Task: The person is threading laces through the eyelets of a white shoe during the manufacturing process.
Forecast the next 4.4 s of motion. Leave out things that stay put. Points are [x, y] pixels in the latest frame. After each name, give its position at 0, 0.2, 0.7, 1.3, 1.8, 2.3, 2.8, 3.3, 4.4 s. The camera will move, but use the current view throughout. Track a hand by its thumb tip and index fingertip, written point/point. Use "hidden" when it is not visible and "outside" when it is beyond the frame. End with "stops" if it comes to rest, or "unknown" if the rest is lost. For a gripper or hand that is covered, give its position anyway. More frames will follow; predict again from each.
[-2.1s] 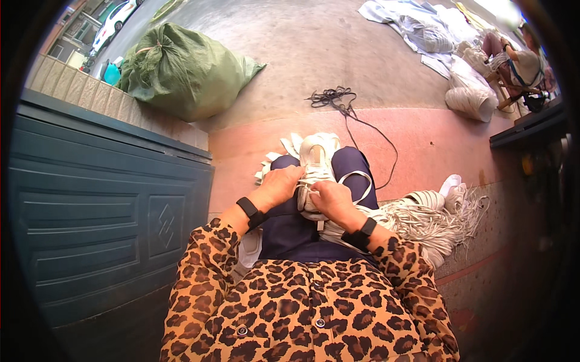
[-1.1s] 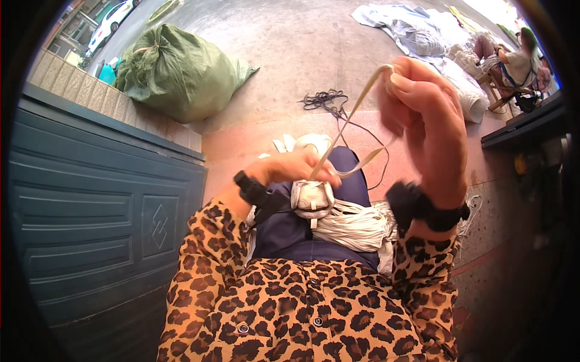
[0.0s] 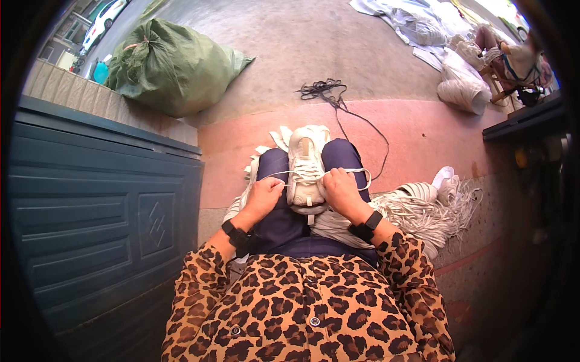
white shoe upper: [307, 172] [306, 172] [307, 171] [309, 162] [310, 179] [308, 170] [309, 164] [307, 157] [307, 168]
white shoelace: [307, 171] [306, 171] [307, 171] [338, 168] [313, 174] [310, 175] [329, 187] [320, 189] [306, 172]
left hand: [283, 185]/[283, 186] [285, 183]/[283, 184] [293, 186]/[287, 184] [326, 168]/[329, 153] [326, 152]/[321, 151] [294, 167]/[291, 167] [320, 179]/[319, 175] [333, 177]/[326, 175] [281, 184]/[280, 183]
right hand: [327, 185]/[328, 183] [326, 186]/[325, 184] [325, 185]/[330, 183] [328, 186]/[326, 180] [327, 165]/[324, 158] [383, 131]/[377, 132] [338, 197]/[343, 199] [312, 203]/[323, 207] [316, 195]/[317, 192]

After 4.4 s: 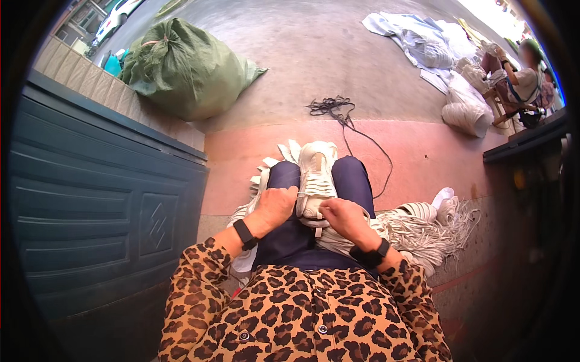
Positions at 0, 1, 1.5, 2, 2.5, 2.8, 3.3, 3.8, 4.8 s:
white shoelace: [316, 186] [321, 192] [342, 192] [322, 196] [317, 188] stops
left hand: [291, 197]/[290, 195] [297, 189]/[297, 189] [339, 200]/[342, 201] [247, 146]/[254, 149] [293, 201]/[291, 201] [294, 200]/[291, 202] [299, 201]/[300, 201] [310, 206]/[301, 202] [284, 166]/[283, 164]
right hand: [325, 209]/[325, 206] [410, 167]/[408, 180] [396, 137]/[393, 152] [361, 195]/[358, 196] [345, 200]/[343, 197] [338, 200]/[337, 197] [335, 200]/[341, 201] [337, 202]/[339, 199] [341, 176]/[348, 160]

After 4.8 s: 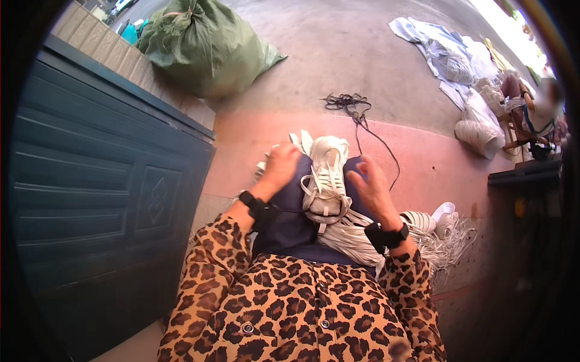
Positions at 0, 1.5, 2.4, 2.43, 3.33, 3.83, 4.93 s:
white shoe upper: hidden [298, 161] [329, 188] [330, 188] [328, 177] [329, 180] [327, 171]
left hand: [296, 157]/[295, 154] [288, 221]/[285, 204] [315, 206]/[305, 204] [314, 207]/[304, 204] [309, 192]/[304, 190] [311, 199]/[306, 185] [331, 195]/[334, 204]
right hand: [353, 175]/[362, 160] [314, 166]/[306, 154] [341, 214]/[353, 203] [337, 217]/[349, 206] [334, 204]/[338, 199] [363, 217]/[363, 213] [331, 204]/[332, 205]

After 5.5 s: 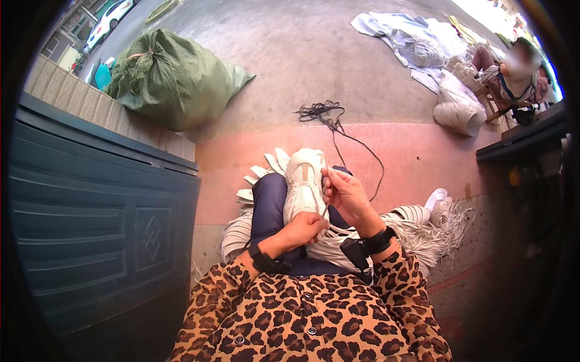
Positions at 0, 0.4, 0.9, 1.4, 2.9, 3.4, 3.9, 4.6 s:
white shoelace: [324, 213] [342, 195] [353, 194] [326, 188] [315, 191] [322, 192] [313, 189] [309, 185]
left hand: [329, 223]/[325, 233] [312, 222]/[311, 213] [296, 229]/[303, 213] [293, 202]/[292, 198] unknown
right hand: [332, 171]/[321, 171] [353, 152]/[350, 147] [313, 186]/[315, 186] [310, 187]/[310, 188] [503, 188]/[497, 176] [481, 156]/[473, 153] [320, 192]/[320, 193] [314, 188]/[316, 188]

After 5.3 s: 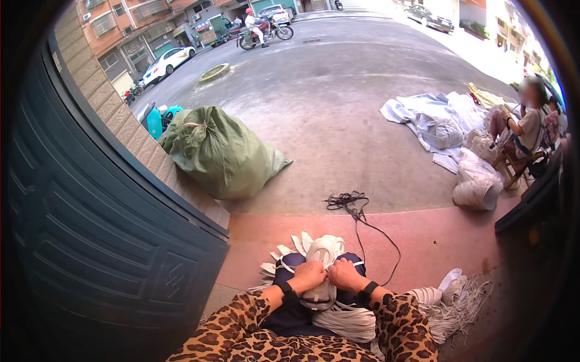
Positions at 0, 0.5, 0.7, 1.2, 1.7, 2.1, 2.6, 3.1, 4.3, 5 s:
white shoelace: [327, 265] [328, 264] [329, 263] [314, 269] [310, 268] [316, 261] [320, 265] [312, 264] [324, 267] [321, 268]
left hand: [325, 273]/[321, 273] [326, 272]/[323, 272] [326, 272]/[325, 270] [294, 267]/[297, 260] [305, 271]/[304, 274] [309, 265]/[306, 266] [314, 266]/[309, 265] [306, 269]/[307, 270] [321, 269]/[319, 271] [309, 262]/[308, 260]
right hand: [327, 276]/[334, 274] [331, 273]/[332, 272] [331, 273]/[331, 272] [298, 313]/[297, 310] [315, 272]/[318, 265] [321, 261]/[328, 263] [328, 259]/[328, 267] [310, 271]/[318, 272] [327, 268]/[321, 264] [335, 257]/[328, 258]

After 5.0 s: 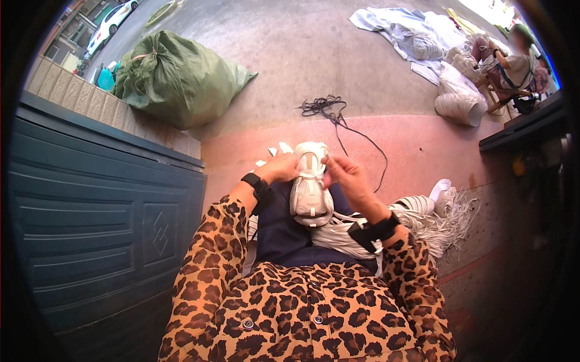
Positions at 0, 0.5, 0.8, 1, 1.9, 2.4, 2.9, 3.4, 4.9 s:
white shoelace: [314, 175] hidden hidden hidden [378, 136] [367, 140] [296, 168] [310, 177] [308, 174]
left hand: [295, 172]/[294, 171] [298, 172]/[300, 169] [314, 169]/[316, 161] [317, 175]/[318, 168] [321, 159]/[323, 154] [319, 162]/[321, 158] [87, 140]/[84, 151] [261, 158]/[264, 165] [290, 182]/[290, 183]

